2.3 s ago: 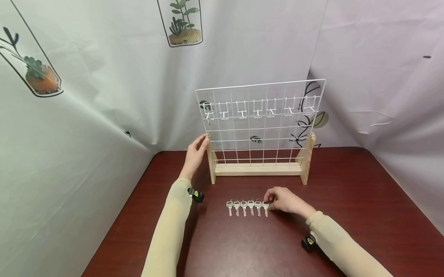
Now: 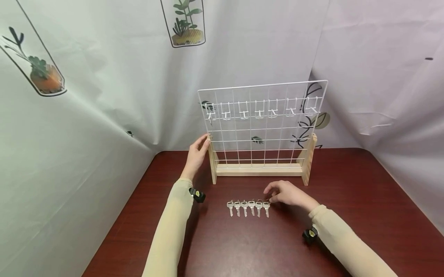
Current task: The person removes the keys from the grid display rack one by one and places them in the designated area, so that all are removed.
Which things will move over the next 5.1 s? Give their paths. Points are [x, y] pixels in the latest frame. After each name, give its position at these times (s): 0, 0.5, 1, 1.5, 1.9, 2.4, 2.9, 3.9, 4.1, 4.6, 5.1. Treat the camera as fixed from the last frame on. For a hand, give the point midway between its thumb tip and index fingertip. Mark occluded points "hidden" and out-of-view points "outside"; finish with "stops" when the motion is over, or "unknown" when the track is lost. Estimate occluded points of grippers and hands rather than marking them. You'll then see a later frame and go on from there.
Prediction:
right hand: [266, 200] [255, 179] [242, 151] [230, 132] [224, 125] [215, 122] [209, 121] [207, 123] stops

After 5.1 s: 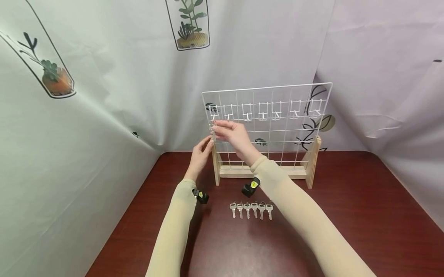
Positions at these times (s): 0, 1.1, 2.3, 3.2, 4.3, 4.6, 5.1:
silver key with ring: [213, 132] [231, 150] [253, 163] [267, 180] [279, 196] [280, 200] [279, 204]
right hand: [210, 124] [226, 142] [249, 158] [263, 173] [273, 190] [274, 194] [274, 201]

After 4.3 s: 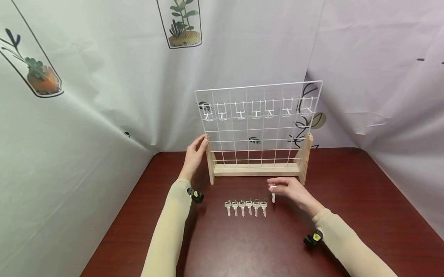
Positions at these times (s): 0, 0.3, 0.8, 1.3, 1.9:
silver key with ring: [273, 193] [274, 197] [273, 201] [273, 203] [273, 204]
right hand: [267, 187] [268, 191] [269, 198] stops

